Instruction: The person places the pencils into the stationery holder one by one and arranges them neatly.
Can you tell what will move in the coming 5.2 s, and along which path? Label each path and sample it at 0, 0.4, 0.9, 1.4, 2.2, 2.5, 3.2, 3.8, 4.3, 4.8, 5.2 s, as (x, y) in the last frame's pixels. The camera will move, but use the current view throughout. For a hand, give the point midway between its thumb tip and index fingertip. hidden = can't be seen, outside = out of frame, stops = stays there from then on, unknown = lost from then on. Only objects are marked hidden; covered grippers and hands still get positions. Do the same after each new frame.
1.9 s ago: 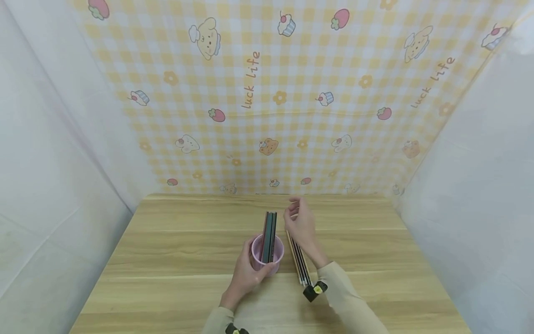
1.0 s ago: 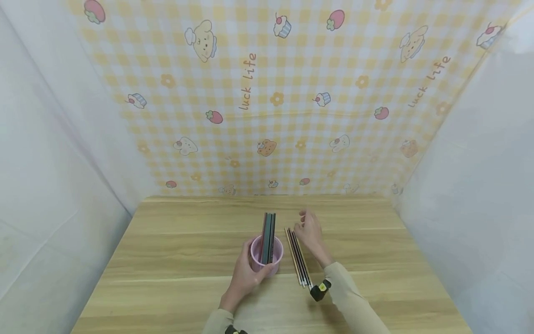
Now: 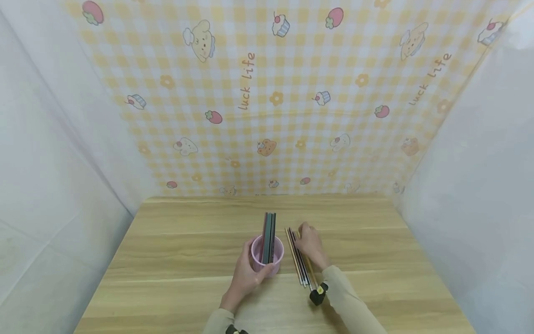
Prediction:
orange-yellow pencil: (308, 260) (307, 260) (304, 257) (300, 247) (288, 224) (281, 225) (275, 237) stops
right hand: (296, 239) (296, 236) (293, 229) (294, 220) (288, 197) (283, 199) (275, 219) (285, 217) (295, 216) (297, 224) (294, 234)

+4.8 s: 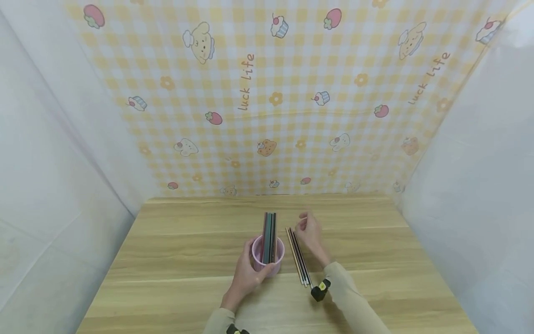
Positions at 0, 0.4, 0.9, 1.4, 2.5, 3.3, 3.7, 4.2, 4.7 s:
dark green striped pencil: (300, 257) (300, 257) (304, 259) (305, 257) (298, 211) (278, 217) (272, 230) (265, 237) (261, 236)
right hand: (297, 224) (295, 234) (293, 238) (294, 236) (297, 185) (280, 191) (271, 206) (263, 218) (264, 219)

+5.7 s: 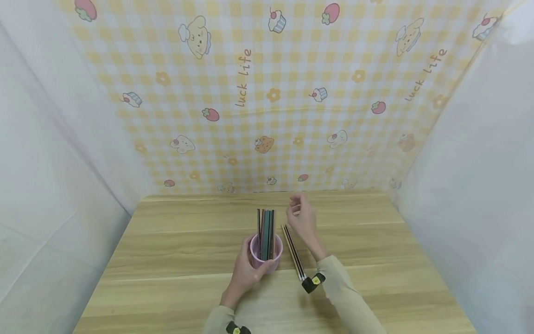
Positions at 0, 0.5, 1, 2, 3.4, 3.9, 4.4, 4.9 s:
red and black striped pencil: (295, 252) (295, 252) (295, 252) (297, 252) (298, 229) (293, 220) (283, 215) (276, 229)
right hand: (287, 204) (288, 211) (286, 219) (288, 232) (295, 206) (292, 196) (287, 195) (278, 207)

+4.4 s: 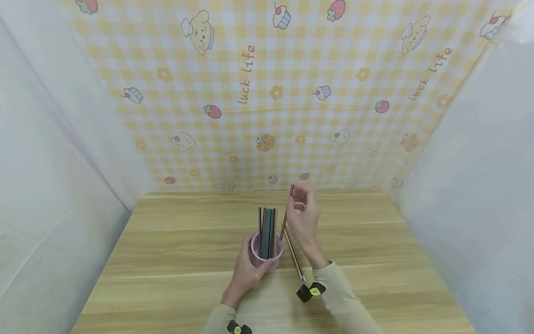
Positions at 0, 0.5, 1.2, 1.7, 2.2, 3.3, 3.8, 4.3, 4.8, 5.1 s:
red and black striped pencil: (286, 214) (279, 228) (272, 234) stops
black pencil: (294, 252) (294, 252) (294, 252) (294, 252) (294, 252) (294, 252) (295, 253) (297, 253) (298, 245) (298, 239)
right hand: (289, 194) (280, 206) (270, 220) (282, 214) (288, 212) (287, 234) (287, 237) (288, 237) (290, 225) (292, 218)

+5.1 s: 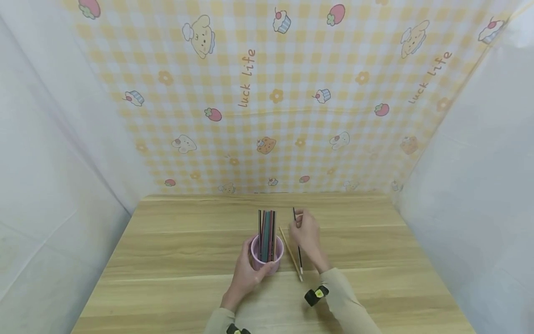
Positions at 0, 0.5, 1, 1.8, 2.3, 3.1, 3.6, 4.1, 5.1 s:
black pencil: (298, 241) (294, 233) (287, 224) (269, 228) (265, 236) stops
right hand: (292, 220) (290, 212) (286, 203) (269, 210) (263, 222) (275, 225) (284, 219) (283, 222) (282, 236)

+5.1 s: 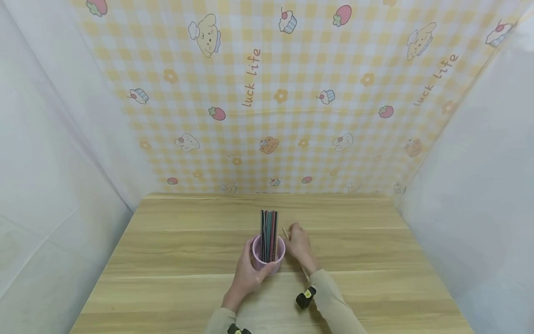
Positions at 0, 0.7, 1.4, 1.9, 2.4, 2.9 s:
light wood-colored pencil: (295, 254) (297, 249) (297, 233) (297, 215) (279, 220) (272, 232)
right hand: (283, 236) (287, 231) (294, 213) (297, 195) (278, 199) (271, 216)

